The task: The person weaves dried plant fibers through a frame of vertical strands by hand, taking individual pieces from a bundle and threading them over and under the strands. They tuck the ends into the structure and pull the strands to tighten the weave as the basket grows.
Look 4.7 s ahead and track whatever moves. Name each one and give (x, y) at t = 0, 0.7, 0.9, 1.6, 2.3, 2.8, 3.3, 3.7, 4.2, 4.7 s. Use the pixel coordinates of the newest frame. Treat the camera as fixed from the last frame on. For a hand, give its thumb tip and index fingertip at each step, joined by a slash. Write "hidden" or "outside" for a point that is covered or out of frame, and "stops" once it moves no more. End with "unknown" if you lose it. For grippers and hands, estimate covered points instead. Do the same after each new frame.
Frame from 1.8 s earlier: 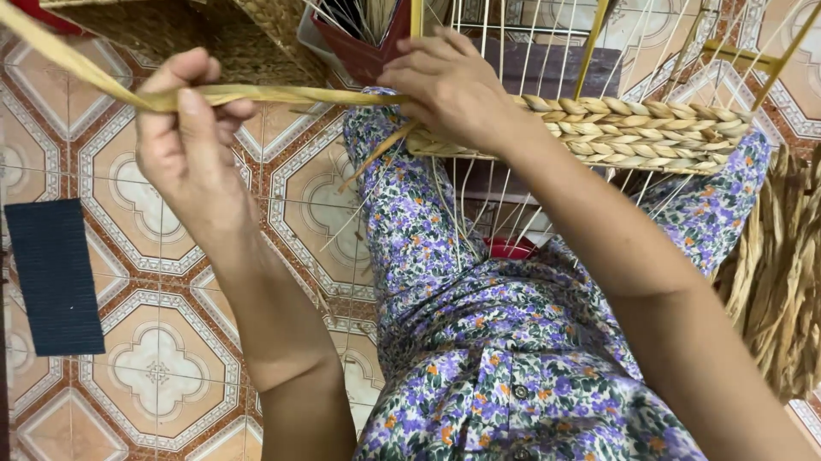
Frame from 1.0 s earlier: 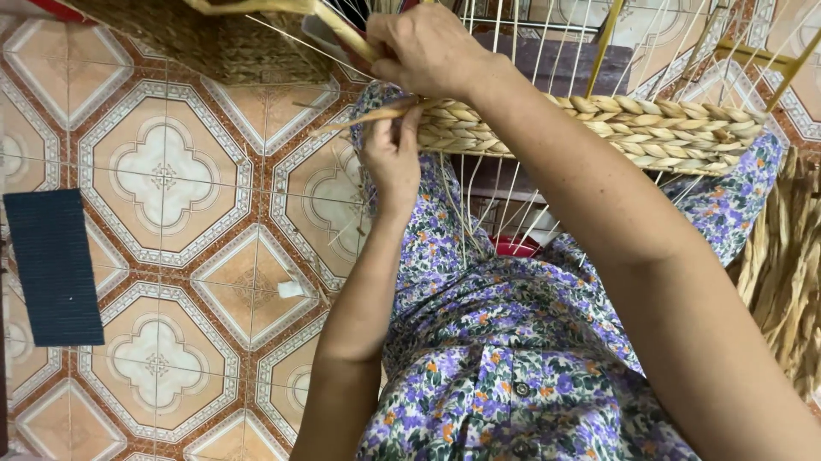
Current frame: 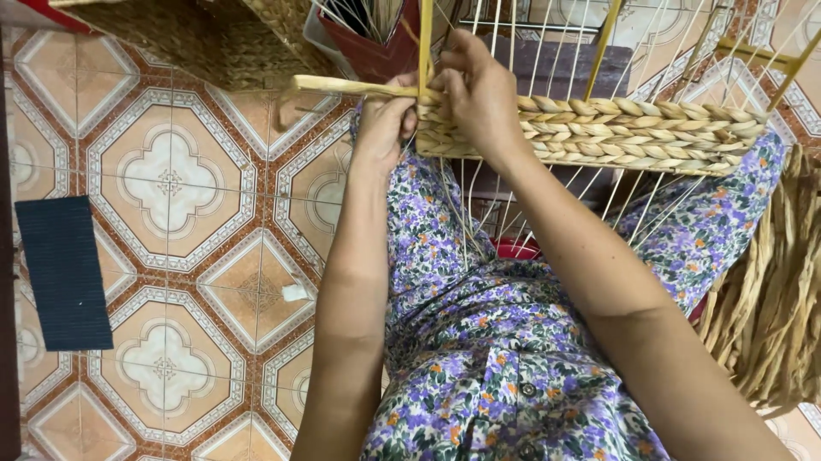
dried fiber strand: (321, 85) (346, 131) (429, 182) (440, 55) (567, 125) (643, 116) (643, 116) (643, 116) (573, 201) (552, 206)
left hand: (416, 90)/(424, 77) (409, 103)/(407, 82) (414, 103)/(429, 86) (425, 82)/(432, 84) (443, 66)/(447, 75) (458, 90)/(461, 86) (456, 70)/(457, 75) (464, 79)/(472, 78) (418, 88)/(422, 81) (406, 78)/(410, 87)
right hand: (451, 66)/(457, 26) (454, 115)/(451, 103) (443, 139)/(439, 125) (446, 85)/(451, 90) (555, 127)/(576, 126) (501, 92)/(496, 87) (466, 90)/(467, 88) (497, 99)/(519, 94) (575, 182)/(572, 191) (758, 229)/(741, 232)

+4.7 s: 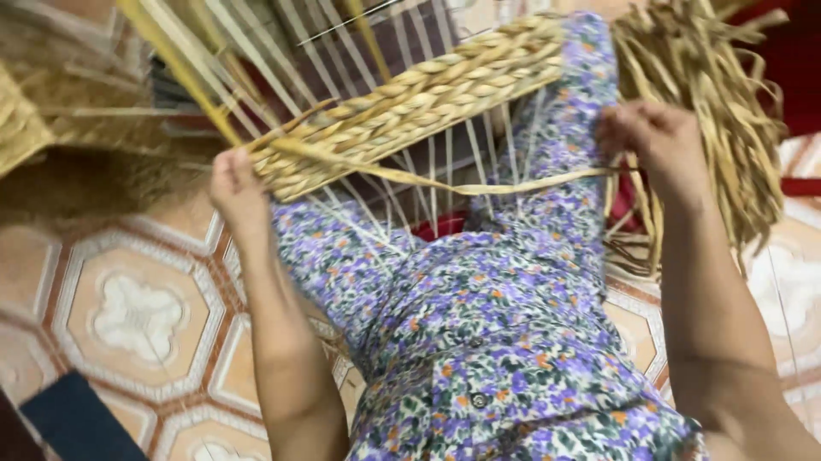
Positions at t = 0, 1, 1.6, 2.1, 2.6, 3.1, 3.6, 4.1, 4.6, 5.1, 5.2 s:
partly woven basket on yellow frame: (410, 102) (359, 144) (359, 144) (359, 144) (377, 137) (375, 133) (371, 132) (392, 128) (385, 135) (376, 137) (362, 141)
dried fiber strand: (449, 187) (449, 187) (449, 187) (449, 187) (449, 187) (449, 187) (418, 154) (404, 41) (436, 62) (401, 97) (392, 99)
dried fiber strand: hidden (578, 82) (439, 256) (483, 216) (381, 179) (375, 142) (384, 167) stops
left hand: (240, 151)/(251, 155) (335, 187)/(324, 172) (307, 196)/(308, 185) (288, 196)/(293, 186) (273, 139)/(261, 135) (274, 157)/(268, 157) (273, 137)/(280, 131) (282, 135)/(278, 131) (300, 131)/(298, 130) (279, 118)/(289, 120) (247, 117)/(251, 112)
right hand: (618, 115)/(607, 124) (592, 88)/(585, 90) (363, 199)/(362, 188) (419, 186)/(418, 180) (308, 135)/(307, 122) (284, 146)/(280, 132) (329, 174)/(342, 162) (306, 107)/(314, 109) (334, 85)/(310, 101) (389, 108)/(404, 91) (374, 107)/(385, 87)

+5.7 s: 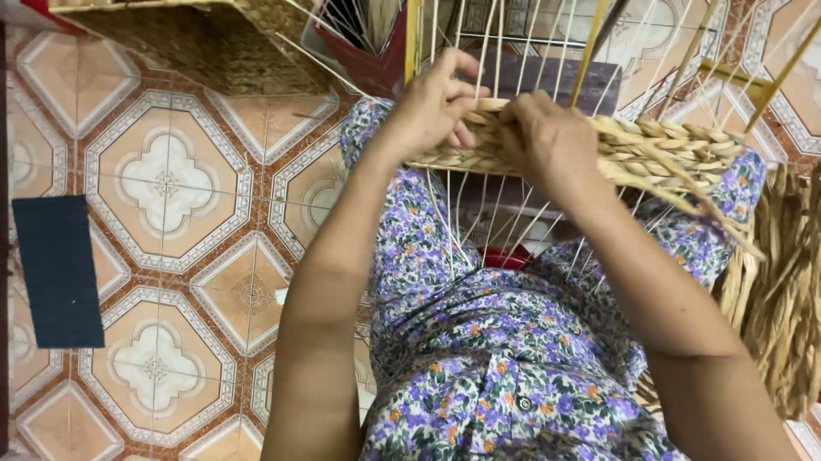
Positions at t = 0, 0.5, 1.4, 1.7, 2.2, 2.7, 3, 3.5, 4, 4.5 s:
partly woven basket on yellow frame: (597, 138) (585, 146) (560, 146) (562, 148) (556, 147) (570, 154) (553, 157) (558, 152) (556, 146) (560, 152)
dried fiber strand: (629, 138) (629, 138) (629, 138) (629, 138) (599, 147) (622, 49) (606, 31) (583, 131) (695, 157) (695, 157)
dried fiber strand: (616, 173) (569, 91) (655, 97) (601, 133) (670, 168) (670, 168) (670, 168) (670, 168) (592, 153) (668, 72)
left hand: (466, 88)/(469, 63) (474, 100)/(466, 97) (498, 115)/(509, 104) (473, 86)/(484, 76) (491, 90)/(488, 85) (493, 105)/(492, 101) (483, 101)/(486, 97) (510, 106)/(520, 94) (478, 76)/(470, 69) (520, 103)/(512, 105)
right hand: (505, 127)/(516, 122) (498, 121)/(490, 111) (569, 113)/(572, 86) (571, 139)/(589, 137) (546, 140)/(550, 139) (524, 94)/(524, 70) (577, 64)/(565, 67) (571, 129)/(585, 104) (563, 147)/(580, 138) (578, 99)/(583, 94)

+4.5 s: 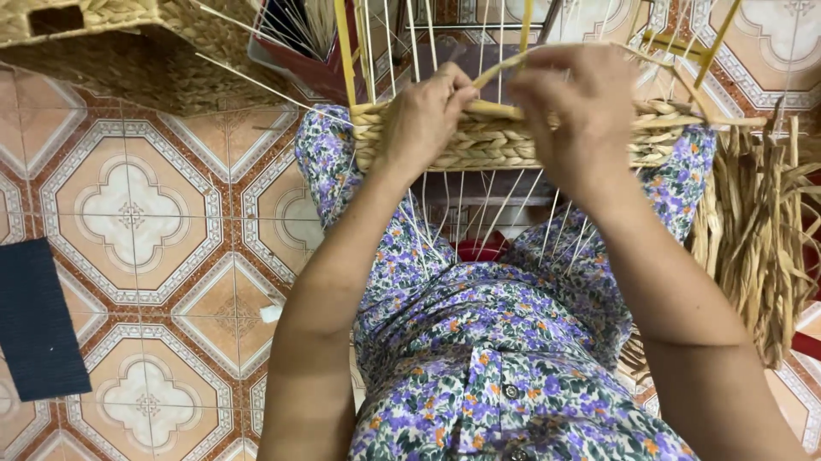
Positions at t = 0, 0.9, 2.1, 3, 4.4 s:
dried fiber strand: (648, 123) (648, 123) (586, 58) (635, 70) (696, 112)
dried fiber strand: (577, 49) (581, 121) (581, 121) (581, 121) (657, 58)
left hand: (471, 91)/(464, 94) (477, 96)/(479, 96) (496, 100)/(490, 100) (494, 101)/(493, 102) (504, 94)/(498, 96)
right hand: (518, 82)/(522, 77) (567, 70)/(554, 52) (569, 91)/(574, 72) (557, 80)/(547, 69) (562, 107)/(570, 98)

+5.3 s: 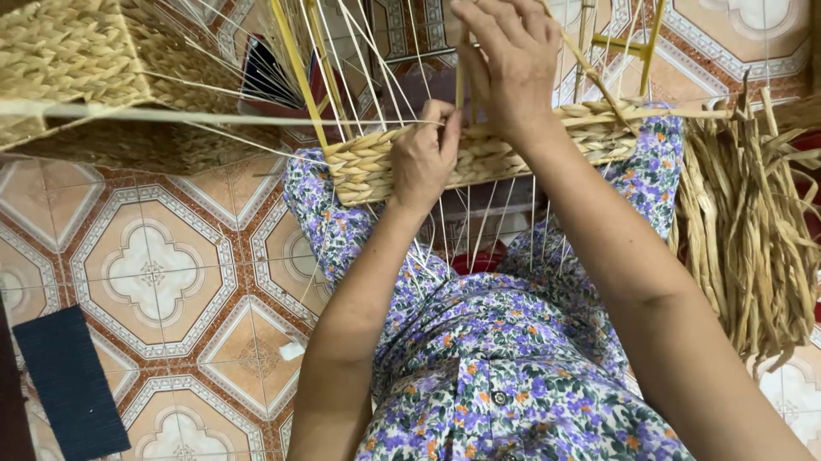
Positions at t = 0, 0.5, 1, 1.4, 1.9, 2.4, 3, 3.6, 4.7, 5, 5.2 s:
partly woven basket on yellow frame: (481, 151) (479, 151) (489, 150) (487, 157) (484, 148) (482, 143) (479, 148) (477, 151) (465, 150) (466, 147) (476, 133)
dried fiber strand: (539, 6) (466, 11) (476, 52) (461, 16) (501, 76) (558, 73) (593, 125) (590, 112) stops
dried fiber strand: hidden hidden hidden hidden hidden hidden hidden hidden hidden (719, 143) outside
left hand: (457, 113)/(450, 118) (451, 113)/(443, 117) (461, 115)/(454, 120) (464, 108)/(460, 118) (463, 121)/(467, 121) (333, 163)/(322, 142) (336, 169)/(330, 152) (337, 169)/(329, 151) (312, 158)/(293, 136) (307, 155)/(297, 135) (329, 140)/(320, 119)
right hand: (460, 46)/(451, 17) (478, 10)/outside outside (498, 67)/(492, 39) (515, 100)/(510, 105) (576, 118)/(566, 120) (661, 112)/(641, 105) (630, 123)/(636, 107) (662, 182)/(669, 181) (719, 173)/(712, 174) outside

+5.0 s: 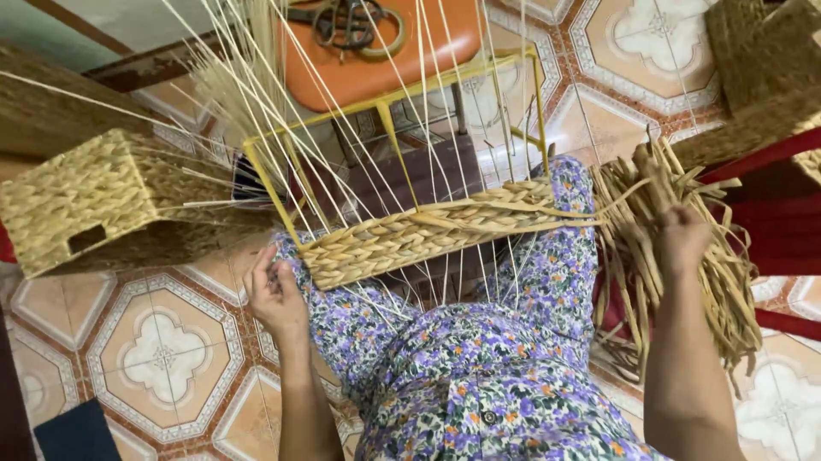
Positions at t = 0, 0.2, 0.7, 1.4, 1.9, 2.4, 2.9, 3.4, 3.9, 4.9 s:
dried fiber strand: (513, 228) (513, 228) (513, 228) (513, 228) (513, 228) (513, 228) (513, 228) (473, 213) (480, 150) (489, 200)
dried fiber strand: (657, 186) (738, 143) (502, 248) (533, 230) (530, 235) (531, 225) (532, 224) (526, 232) stops
left hand: (284, 264)/(273, 248) (299, 253)/(289, 237) (428, 255)/(430, 243) (412, 202)/(413, 207) (414, 209)/(416, 213) (412, 208)/(416, 212) (411, 202)/(418, 211) (409, 208)/(420, 185) (421, 206)/(421, 206) (424, 198)/(429, 195)
right hand: (665, 211)/(661, 213) (766, 174)/(762, 170) (472, 257)/(466, 236) (439, 212)/(440, 198) (435, 209)/(438, 202) (428, 205)/(433, 198) (426, 205)/(427, 196) (444, 214)/(450, 208) (441, 214)/(432, 207) (476, 204)/(488, 198)

